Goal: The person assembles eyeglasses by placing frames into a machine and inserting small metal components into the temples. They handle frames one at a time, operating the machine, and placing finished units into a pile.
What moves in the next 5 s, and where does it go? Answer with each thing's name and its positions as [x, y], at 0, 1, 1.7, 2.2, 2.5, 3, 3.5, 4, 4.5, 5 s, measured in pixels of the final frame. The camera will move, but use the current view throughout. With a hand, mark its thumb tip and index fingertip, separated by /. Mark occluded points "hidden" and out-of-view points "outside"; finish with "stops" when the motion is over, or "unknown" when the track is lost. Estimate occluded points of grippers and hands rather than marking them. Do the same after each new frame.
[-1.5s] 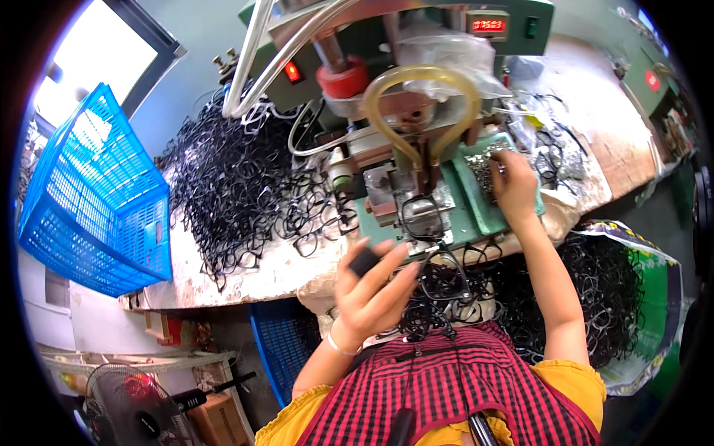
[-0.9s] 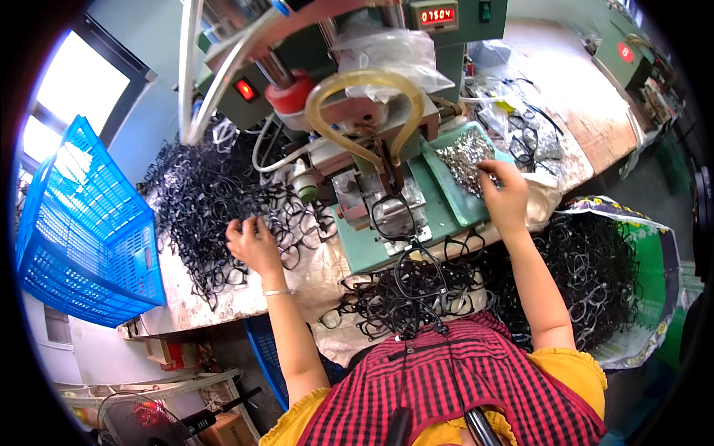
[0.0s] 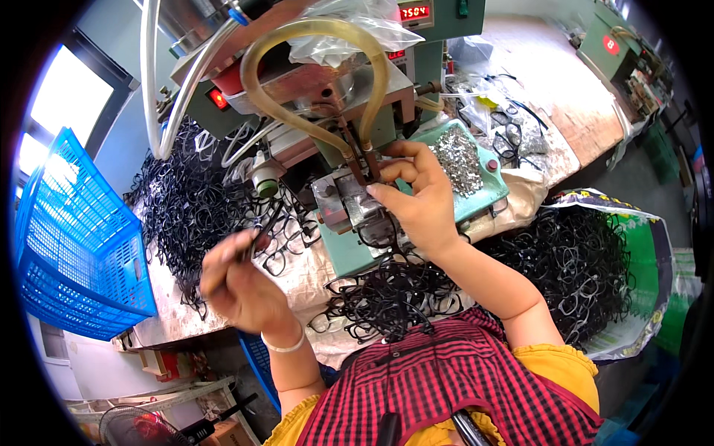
black eyeglass frame: [252, 243] [390, 249] [390, 249] [390, 249] [390, 249] hidden hidden hidden hidden hidden
black eyeglass frame: hidden hidden [263, 229] [285, 247] [235, 288] [234, 216] [246, 254] [237, 239] [301, 296] [333, 328]
bunch of black eyeglass frames: [390, 295] [390, 295] [390, 295] [390, 295] [390, 295] [390, 295] [390, 295] [390, 295] [390, 295] [451, 294]
left hand: [226, 276]/[227, 254] [238, 267]/[220, 256] [261, 225]/[263, 229] [269, 241]/[273, 241] [228, 292]/[245, 282] [226, 188]/[240, 185] [232, 232]/[254, 220] [227, 216]/[244, 204] [308, 300]/[319, 296] [419, 310]/[423, 292]
right hand: [376, 190]/[386, 153] [458, 166]/[461, 161] [447, 152]/[445, 145] [387, 184]/[398, 151] [374, 190]/[385, 148] [446, 171]/[450, 164] [457, 157]/[454, 152] [376, 189]/[388, 163] [466, 233]/[460, 216] [478, 260]/[478, 246]

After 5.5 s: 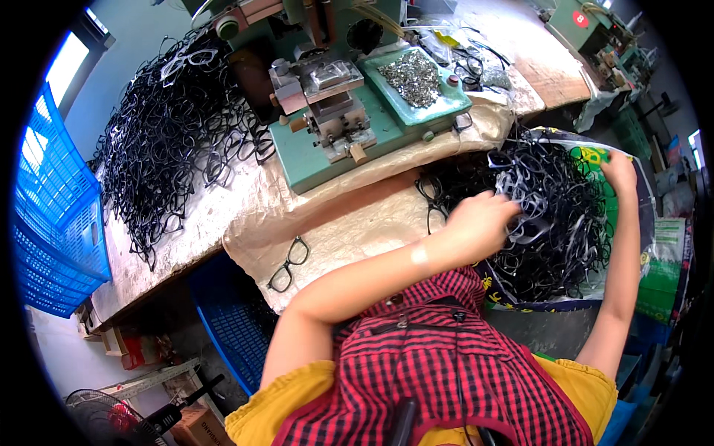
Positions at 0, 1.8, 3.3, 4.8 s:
green woven sack of frames: [552, 221] [575, 218] [565, 218] [568, 208]
black eyeglass frame: hidden hidden [494, 307] [364, 120]
left hand: [500, 228]/[515, 213] [536, 154]/[534, 133] [489, 301]/[488, 294] [361, 102]/[386, 118]
right hand: [605, 166]/[610, 158] [556, 197]/[556, 180] [545, 307]/[541, 302] [465, 108]/[466, 97]

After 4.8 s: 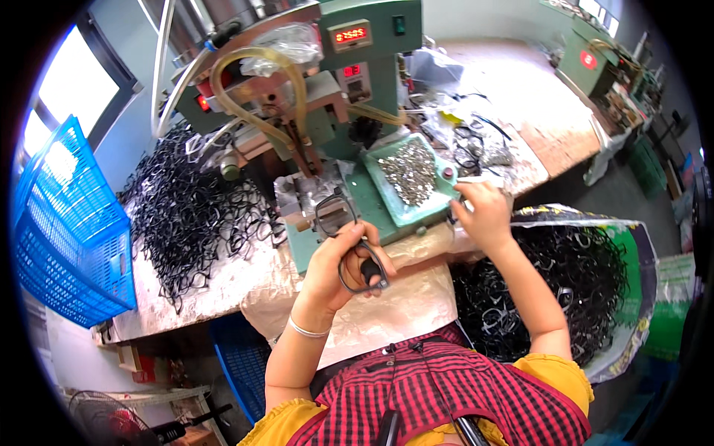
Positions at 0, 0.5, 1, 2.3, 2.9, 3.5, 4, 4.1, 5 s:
black eyeglass frame: [353, 242] [340, 242] [334, 302] stops
black eyeglass frame: hidden hidden hidden [217, 237] [326, 227] [335, 232] stops
left hand: [351, 224]/[371, 239] [339, 219]/[350, 233] [259, 260]/[263, 261] [198, 237]/[219, 231] [334, 221]/[346, 236] [272, 269]/[286, 275] [250, 279]/[259, 273] [223, 283]/[230, 275] [220, 232]/[213, 228]
right hand: [457, 205]/[459, 194] [417, 160]/[421, 159] [436, 186]/[438, 179] [337, 187]/[345, 155] [402, 181]/[405, 169] [412, 167]/[411, 162] [405, 170]/[403, 162] [410, 178]/[408, 170] [327, 188]/[338, 150]

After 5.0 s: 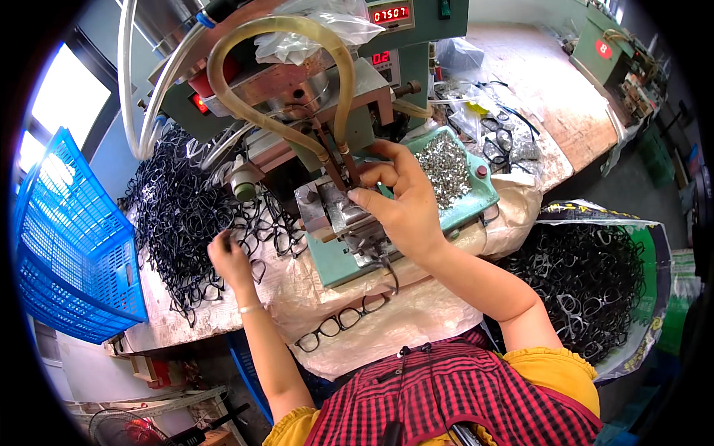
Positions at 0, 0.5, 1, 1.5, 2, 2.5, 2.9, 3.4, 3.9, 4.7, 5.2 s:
black eyeglass frame: [229, 243] [373, 250] [377, 251] [377, 251] [377, 251] hidden hidden hidden hidden hidden hidden
black eyeglass frame: hidden hidden hidden hidden [245, 235] [226, 188] [375, 249] stops
black eyeglass frame: hidden hidden hidden hidden hidden hidden hidden hidden [253, 254] [274, 248] [313, 273]
left hand: [233, 236]/[225, 232] [377, 229]/[392, 242] [299, 289]/[317, 290] [256, 235]/[252, 227] [240, 234]/[245, 237] [217, 211]/[223, 187] [371, 261]/[376, 248] [336, 284]/[336, 271] [247, 247]/[242, 250] [263, 250]/[265, 244] [317, 297]/[312, 285]
right hand: [361, 196]/[371, 150] [445, 182]/[446, 174] [476, 170]/[473, 168] [429, 167]/[426, 158] [390, 187]/[388, 175] [354, 194]/[363, 161] [431, 178]/[429, 166] [419, 168]/[420, 166] [423, 162]/[421, 154] [375, 192]/[385, 152] [380, 202]/[377, 165]

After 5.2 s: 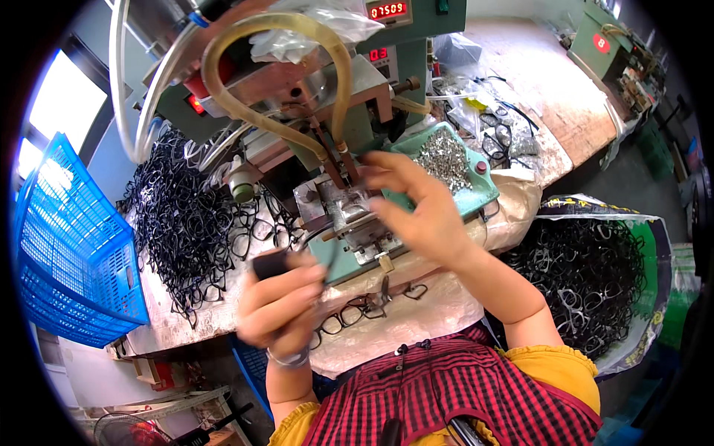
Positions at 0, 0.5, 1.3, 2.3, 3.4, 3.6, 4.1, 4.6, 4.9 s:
black eyeglass frame: [312, 273] [377, 251] [388, 246] [388, 246] hidden hidden hidden hidden hidden
black eyeglass frame: hidden hidden [270, 213] [217, 196] [376, 253] stops
black eyeglass frame: hidden hidden hidden [259, 251] [259, 251] [259, 251] [250, 244] [255, 242] [256, 297]
left hand: [318, 299]/[312, 287] [376, 262]/[384, 252] [284, 214]/[274, 211] [218, 215]/[219, 189] [204, 308]/[197, 298] [229, 253]/[225, 238] [232, 246]/[234, 233] [240, 246]/[241, 237] [251, 306]/[250, 286]
right hand: [379, 200]/[376, 162] [441, 144]/[442, 136] [454, 161]/[452, 156] [362, 193]/[372, 144] [468, 163]/[470, 158] [434, 147]/[432, 139] [470, 195]/[468, 185] [372, 189]/[381, 154] [369, 201]/[378, 154]

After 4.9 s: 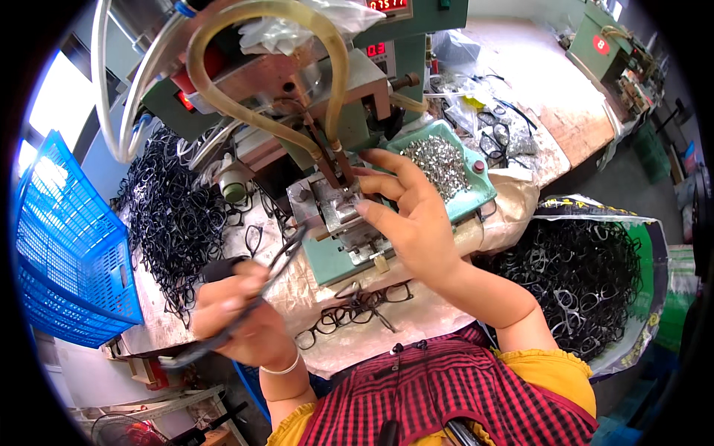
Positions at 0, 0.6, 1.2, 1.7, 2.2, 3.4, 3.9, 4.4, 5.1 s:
black eyeglass frame: [245, 307] [215, 205] [366, 256] [361, 251] [361, 251] hidden hidden hidden hidden
black eyeglass frame: hidden hidden [246, 253] [246, 253] [252, 247] [361, 247] [368, 254] stops
black eyeglass frame: hidden hidden [287, 231] [287, 231] [287, 231] [287, 231] [287, 231] [287, 231] [265, 234]
left hand: [241, 314]/[239, 295] [220, 213]/[214, 196] [368, 266]/[374, 254] [294, 413]/[268, 409] [244, 272]/[240, 269] [405, 291]/[377, 293] [379, 302]/[366, 293] [280, 217]/[276, 216] [257, 236]/[260, 233]
right hand: [362, 203]/[371, 154] [359, 187]/[364, 152] [422, 161]/[424, 154] [436, 152]/[436, 146] [439, 165]/[438, 157] [421, 177]/[421, 158] [406, 159]/[406, 150] [424, 152]/[424, 146] [371, 187]/[373, 163]

